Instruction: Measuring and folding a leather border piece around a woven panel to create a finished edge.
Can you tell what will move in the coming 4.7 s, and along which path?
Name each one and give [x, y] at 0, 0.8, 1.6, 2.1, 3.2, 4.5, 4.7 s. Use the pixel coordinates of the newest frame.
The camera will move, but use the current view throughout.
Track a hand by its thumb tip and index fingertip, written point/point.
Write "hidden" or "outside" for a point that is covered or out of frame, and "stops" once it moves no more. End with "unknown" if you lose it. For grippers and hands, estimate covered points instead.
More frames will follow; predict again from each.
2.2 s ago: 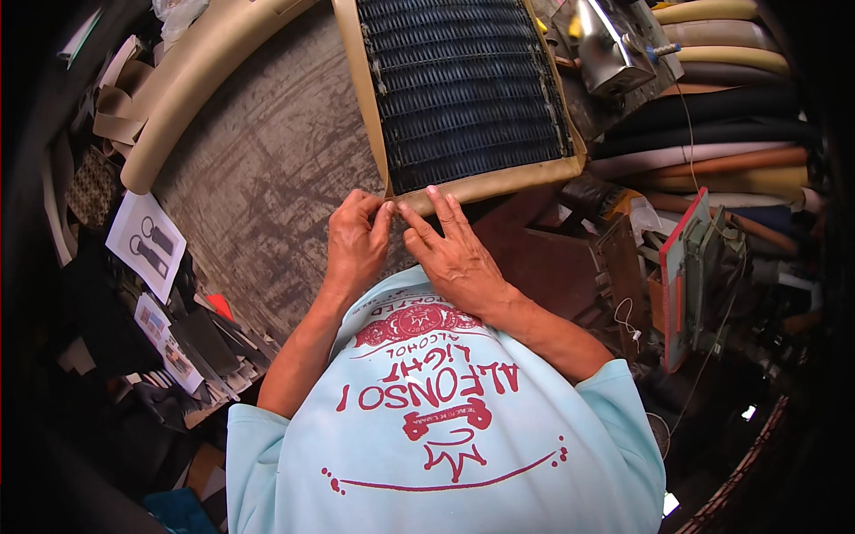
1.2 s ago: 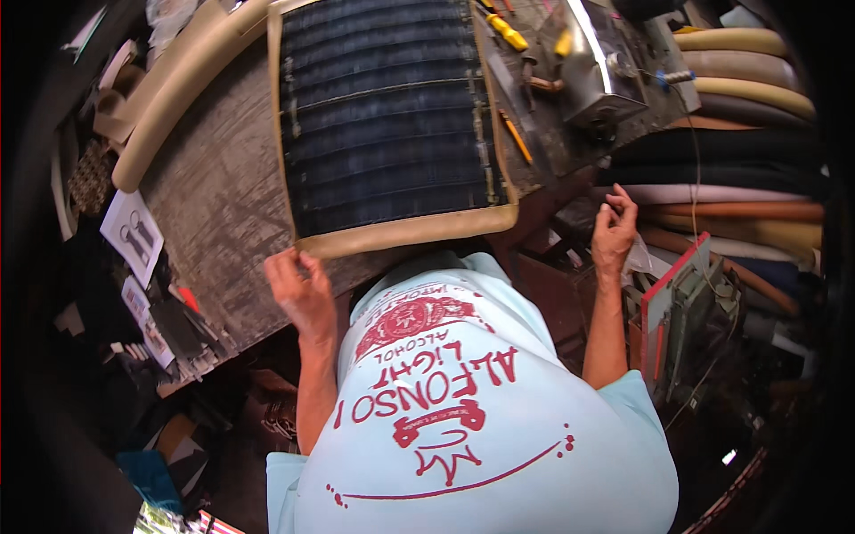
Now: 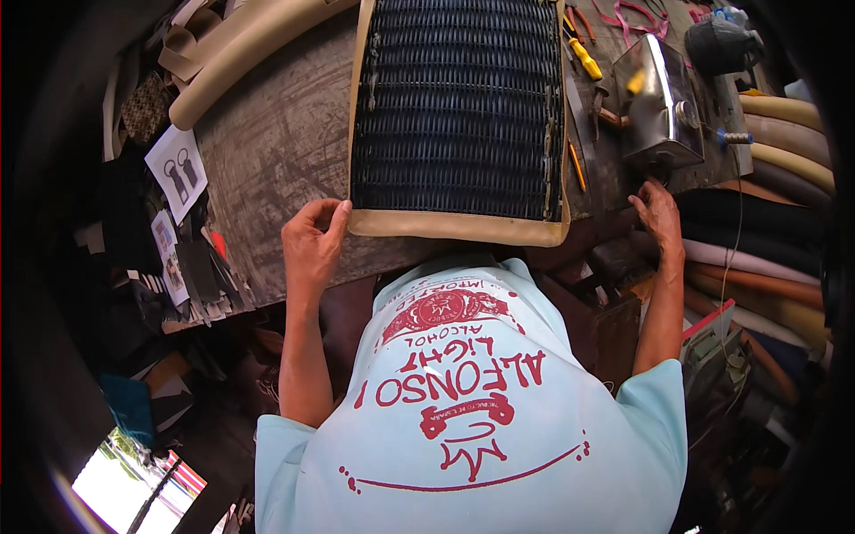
dark woven panel with tan leather border: [458, 101] [453, 129] [452, 126] [451, 123] [452, 123] [450, 115] [452, 114]
left hand: [344, 205]/[343, 207] [344, 191]/[351, 207] [346, 190]/[352, 208] [344, 191]/[356, 210] [352, 190]/[354, 212] stops
right hand: [635, 198]/[646, 193] [352, 274]/[365, 215] [359, 266]/[351, 239] [353, 264]/[357, 209] [363, 267]/[364, 255] [379, 266]/[380, 256] [370, 265]/[369, 250]

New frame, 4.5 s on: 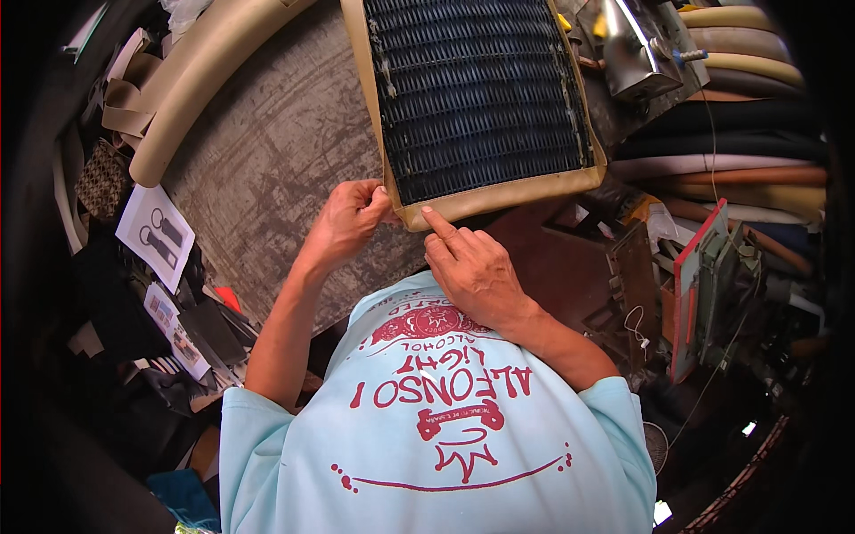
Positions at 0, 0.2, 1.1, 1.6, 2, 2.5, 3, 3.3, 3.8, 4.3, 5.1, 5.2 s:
dark woven panel with tan leather border: [478, 85] [479, 84] [490, 68] [483, 71] [477, 78] [471, 83] [472, 89] [468, 89] [468, 86] [465, 87] [470, 79] [469, 80]
left hand: [388, 186]/[396, 209] [390, 187]/[393, 212] [361, 94]/[350, 126] [362, 99]/[353, 123] [403, 240]/[387, 209] [423, 223]/[404, 212] stops
right hand: [440, 258]/[440, 246] [427, 260]/[423, 245] [613, 126]/[621, 122] [626, 133]/[633, 125] [559, 185]/[551, 166] [463, 180]/[451, 187] [463, 171]/[452, 174] [458, 177]/[453, 181] [461, 155]/[451, 172] [463, 164]/[441, 182] [469, 184]/[445, 188] [474, 184]/[451, 182]

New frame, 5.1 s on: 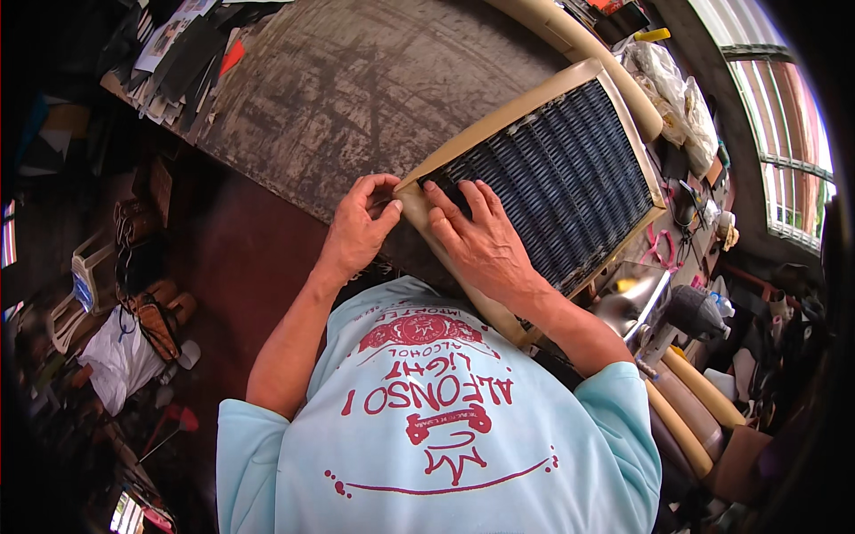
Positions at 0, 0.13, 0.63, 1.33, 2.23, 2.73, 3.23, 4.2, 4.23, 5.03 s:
dark woven panel with tan leather border: [548, 191] [546, 191] [540, 192] [558, 208] stops
left hand: [398, 203]/[398, 181] [397, 202]/[398, 182] [388, 201]/[392, 178] [472, 305]/[506, 300] [470, 300]/[504, 298] [468, 297]/[502, 296] [467, 296]/[501, 294] [472, 302]/[508, 293] stops
right hand: [457, 230]/[447, 210] [460, 235]/[453, 213] [608, 264]/[621, 248] [497, 371]/[516, 367] [535, 329]/[544, 319] [519, 312]/[516, 287] [512, 308]/[508, 288] [554, 326]/[560, 333] [554, 326]/[559, 335] [516, 377]/[531, 378]

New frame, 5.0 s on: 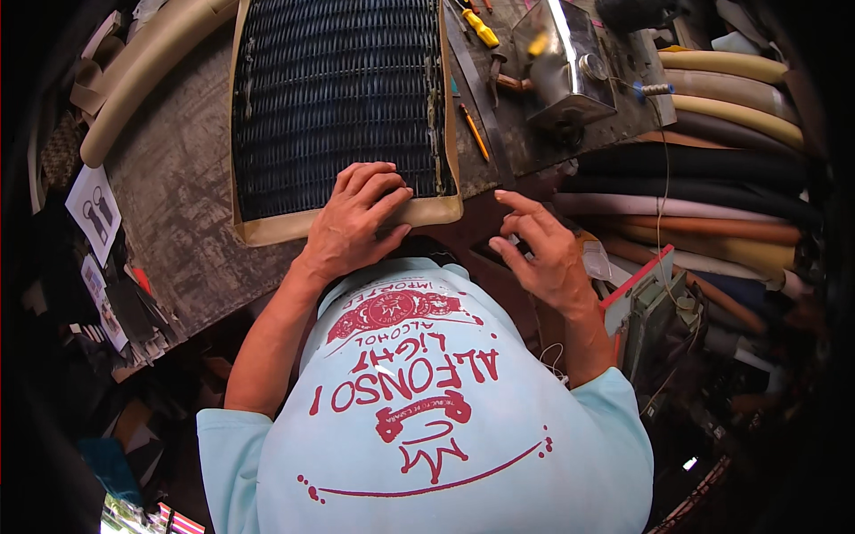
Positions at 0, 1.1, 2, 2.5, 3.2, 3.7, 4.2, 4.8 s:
dark woven panel with tan leather border: [343, 96] [323, 100] [329, 99] [323, 85] [323, 76] [295, 132] [298, 126] [300, 124]
left hand: [402, 228]/[411, 193] [410, 227]/[417, 193] [409, 226]/[418, 194] [313, 137]/[313, 103] [185, 27]/[204, 15] [184, 260]/[187, 254] [185, 268]/[184, 254] [199, 263]/[193, 247]
right hand: [500, 242]/[513, 229] [472, 257]/[474, 245] [447, 267]/[464, 250] [501, 202]/[517, 178] [503, 180]/[484, 152] [464, 36]/[444, 32] [533, 157]/[545, 153] [548, 170]/[559, 162]

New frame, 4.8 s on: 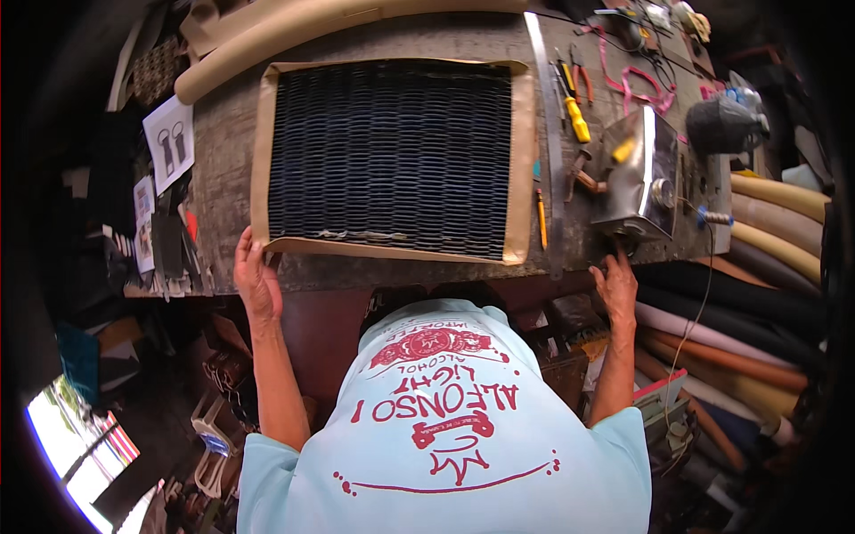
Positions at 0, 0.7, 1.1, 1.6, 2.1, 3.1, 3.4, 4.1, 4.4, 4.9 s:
dark woven panel with tan leather border: [390, 158] [299, 175] [284, 183] [283, 182] [286, 180] [293, 178] [295, 178] [303, 172] [303, 173] [317, 171]
left hand: [255, 242]/[254, 225] [285, 257]/[267, 231] [287, 264]/[265, 233] [288, 268]/[266, 234] [286, 267]/[265, 233] [283, 265]/[269, 236] [281, 266]/[266, 235] [285, 265]/[266, 235] [276, 266]/[266, 236] [298, 262]/[266, 239]
right hand: [594, 270]/[606, 265] [308, 234]/[296, 234] [316, 237]/[289, 239] [304, 246]/[292, 244] [314, 231]/[299, 230] [317, 238]/[265, 249] [312, 254]/[290, 251] [304, 240]/[289, 239] [318, 238]/[302, 237] [329, 241]/[306, 236]

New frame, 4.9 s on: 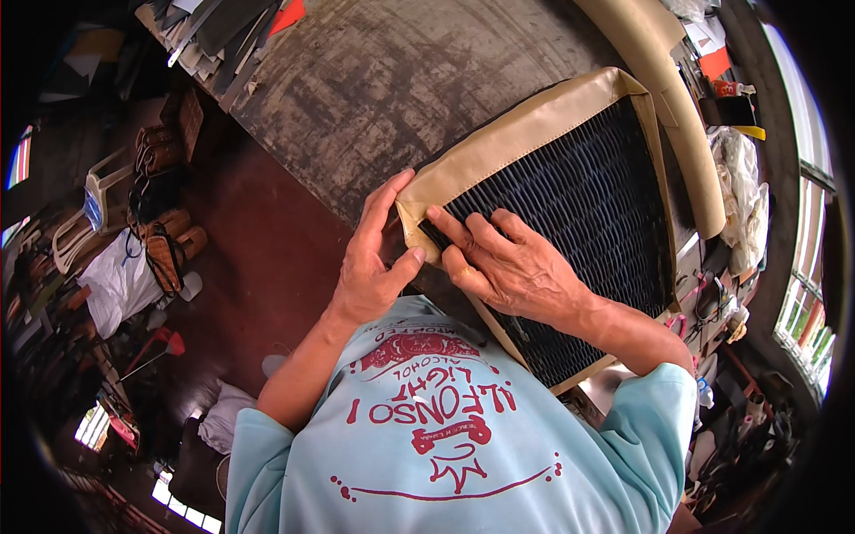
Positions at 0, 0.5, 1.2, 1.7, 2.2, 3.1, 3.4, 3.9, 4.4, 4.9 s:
dark woven panel with tan leather border: [556, 224] [555, 221] [557, 221] [557, 222] [558, 222] [568, 236] [563, 242] [579, 238] [582, 246] [575, 238]
right hand: [473, 267]/[466, 245] [460, 273]/[450, 245] [440, 270]/[428, 230] [456, 266]/[448, 237] [469, 269]/[462, 245] [479, 268]/[475, 253] [498, 265]/[474, 230] [605, 413]/[632, 402] [555, 395]/[566, 351] [579, 384]/[590, 342]

